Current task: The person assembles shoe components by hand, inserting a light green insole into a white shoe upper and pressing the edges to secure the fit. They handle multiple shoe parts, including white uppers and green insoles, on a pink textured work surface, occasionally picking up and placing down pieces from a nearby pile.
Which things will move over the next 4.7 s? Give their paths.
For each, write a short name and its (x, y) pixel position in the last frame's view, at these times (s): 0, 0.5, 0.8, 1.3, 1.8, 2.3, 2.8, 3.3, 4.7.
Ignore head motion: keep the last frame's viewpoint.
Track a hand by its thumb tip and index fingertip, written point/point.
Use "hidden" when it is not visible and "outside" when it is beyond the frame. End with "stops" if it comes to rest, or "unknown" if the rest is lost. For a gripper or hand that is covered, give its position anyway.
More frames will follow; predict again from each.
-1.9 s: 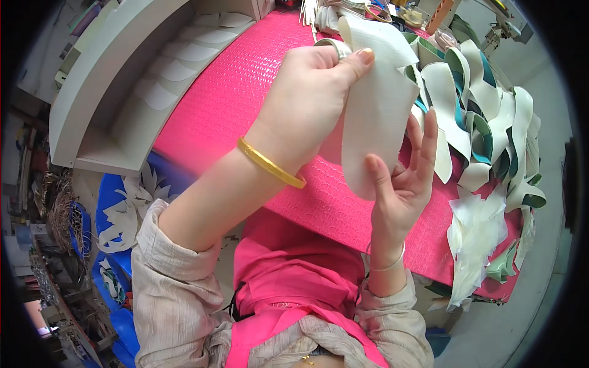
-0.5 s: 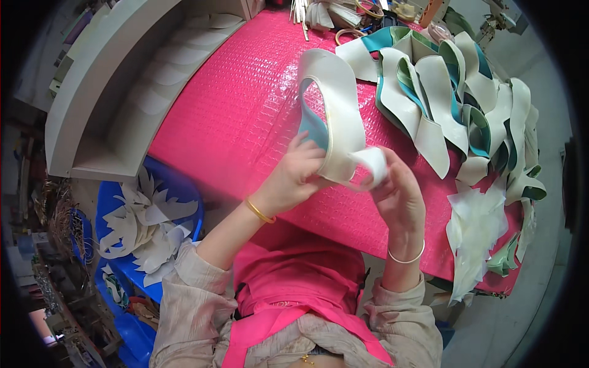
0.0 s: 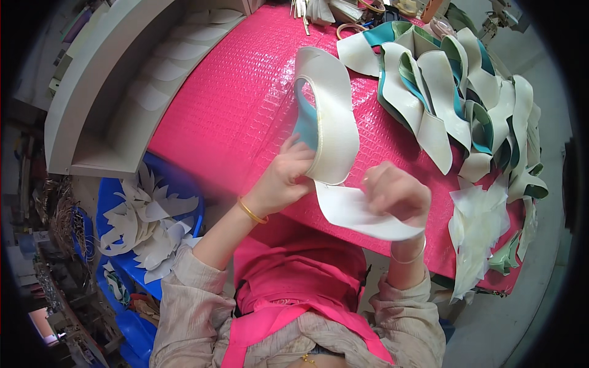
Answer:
white shoe upper with green and teal lining: (328, 115) (316, 119) (295, 136) (293, 126) (316, 125) (348, 127) (326, 122) (315, 130) (290, 119)
white heel stiffener sheet: (364, 212) (335, 158) (307, 176) (299, 179) (322, 157) (340, 159) (316, 128) (306, 143) (301, 128)
left hand: (316, 185)/(326, 175) (312, 209)/(319, 191) (297, 168)/(301, 142) (296, 166)/(290, 129) (304, 190)/(303, 169) (313, 166)/(317, 169) (284, 94)/(311, 101) (274, 101)/(300, 107) (292, 154)/(298, 143)
right hand: (375, 219)/(382, 196) (345, 123)/(343, 115) (313, 149)/(313, 138) (299, 157)/(316, 136) (336, 121)/(327, 122) (377, 81)/(356, 95) (322, 171)/(316, 162) (310, 174)/(302, 168) (308, 146)/(301, 126)

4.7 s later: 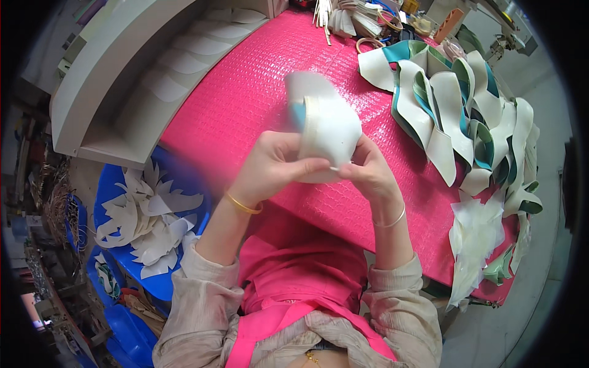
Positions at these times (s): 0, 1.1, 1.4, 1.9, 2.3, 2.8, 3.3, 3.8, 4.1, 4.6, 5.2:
white shoe upper with green and teal lining: (322, 124) (315, 96) (358, 106) (341, 101) (315, 118) (323, 127) (321, 133) (335, 112) (358, 156) (351, 139) (340, 132)
left hand: (324, 157)/(328, 147) (227, 76)/(273, 49) (317, 34)/(374, 53) (273, 75)/(330, 67) (260, 123)/(309, 97) (254, 136)/(306, 105) (249, 147)/(304, 119) (255, 105)/(329, 91) (274, 96)/(341, 100) (324, 188)/(341, 175) (312, 184)/(333, 162)
right hand: (336, 151)/(329, 132) (362, 106)/(354, 112) (378, 86)/(391, 73) (365, 92)/(373, 90) (356, 107)/(363, 111) (360, 123)/(360, 125) (358, 139)/(355, 123) (332, 148)/(356, 114) (393, 112)/(391, 110) (394, 115)/(382, 120) (366, 80)/(366, 98)

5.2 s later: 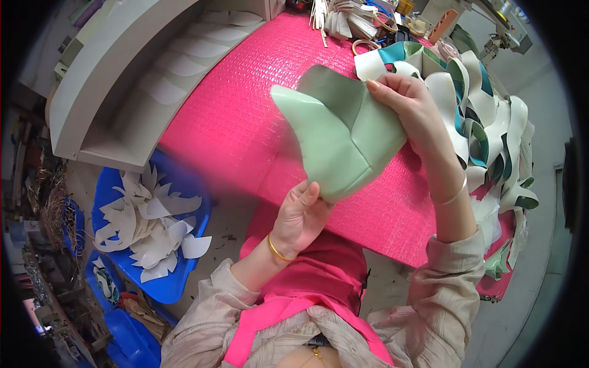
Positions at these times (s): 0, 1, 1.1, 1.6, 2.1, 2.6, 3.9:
white shoe upper with green and teal lining: (339, 133) (349, 146) (351, 146) (349, 96) (325, 143) stops
left hand: (313, 184)/(332, 163) (360, 181)/(363, 170) (363, 182)/(364, 171) (356, 129)/(353, 125) (327, 185)/(328, 179) (330, 170)/(323, 163) (355, 192)/(362, 176)
right hand: (364, 83)/(364, 101) (397, 178)/(386, 160) (398, 172)/(392, 165) (393, 129)/(390, 124) (360, 177)/(360, 173) (349, 172)/(355, 158) (370, 164)/(367, 156)

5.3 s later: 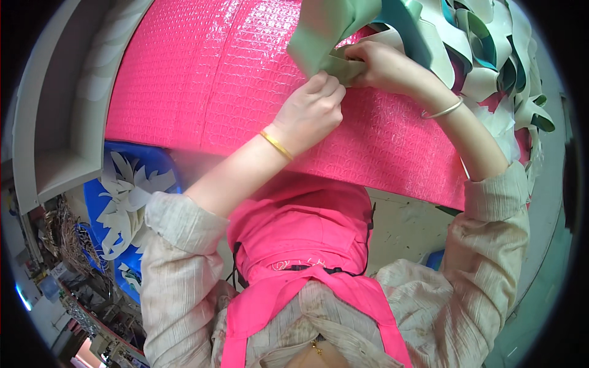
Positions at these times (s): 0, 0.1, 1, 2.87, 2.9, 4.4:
white shoe upper with green and teal lining: (354, 32) (346, 36) (351, 39) (315, 60) (315, 58) (310, 58)
left hand: (327, 105)/(327, 98) (328, 106)/(332, 92) (342, 106)/(346, 86) (312, 134)/(313, 110) (313, 135)/(314, 111) (358, 115)/(345, 90)
right hand: (358, 77)/(349, 65) (355, 74)/(346, 62) (360, 70)/(358, 63) (318, 90)/(304, 79) (318, 90)/(305, 80) (346, 72)/(339, 65)

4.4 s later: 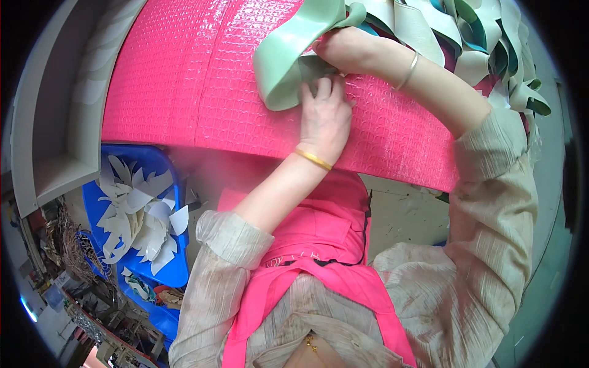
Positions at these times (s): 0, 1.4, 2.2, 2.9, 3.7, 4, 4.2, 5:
white shoe upper with green and teal lining: (299, 51) (287, 43) (298, 67) (314, 71) (365, 102) (357, 65) (278, 87) (294, 106)
left hand: (350, 104)/(335, 79) (247, 110)/(245, 95) (304, 143)/(307, 117) (328, 146)/(324, 108) (316, 164)/(310, 154) (326, 135)/(326, 118) (268, 153)/(249, 118) (266, 40)/(255, 40)
right hand: (336, 63)/(328, 56) (300, 105)/(279, 88) (368, 125)/(363, 112) (368, 145)/(357, 119) (366, 158)/(348, 126) (367, 128)/(358, 90) (320, 92)/(321, 55) (336, 82)/(325, 73)

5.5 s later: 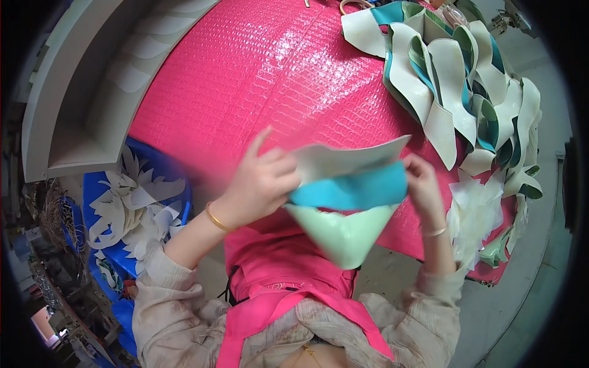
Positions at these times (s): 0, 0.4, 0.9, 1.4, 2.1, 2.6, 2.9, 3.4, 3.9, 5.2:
white shoe upper with green and teal lining: (348, 193) (333, 167) (326, 185) (328, 185) (326, 194) (331, 187) (332, 184) (349, 179) (354, 189) (369, 177)
left hand: (288, 183)/(293, 177) (306, 160)/(308, 146) (304, 242)/(293, 244) (316, 216)/(315, 194) (313, 194)/(316, 171) (320, 178)/(324, 156) (327, 174)/(330, 152) (372, 241)/(373, 224) (336, 189)/(342, 167) (369, 151)/(369, 146)
right hand: (394, 168)/(394, 167) (360, 166)/(356, 158) (346, 123)/(348, 114) (325, 172)/(310, 159) (316, 156)/(308, 141) (328, 147)/(322, 131) (334, 140)/(330, 122) (348, 158)/(342, 140) (347, 152)/(347, 137) (395, 171)/(392, 156)

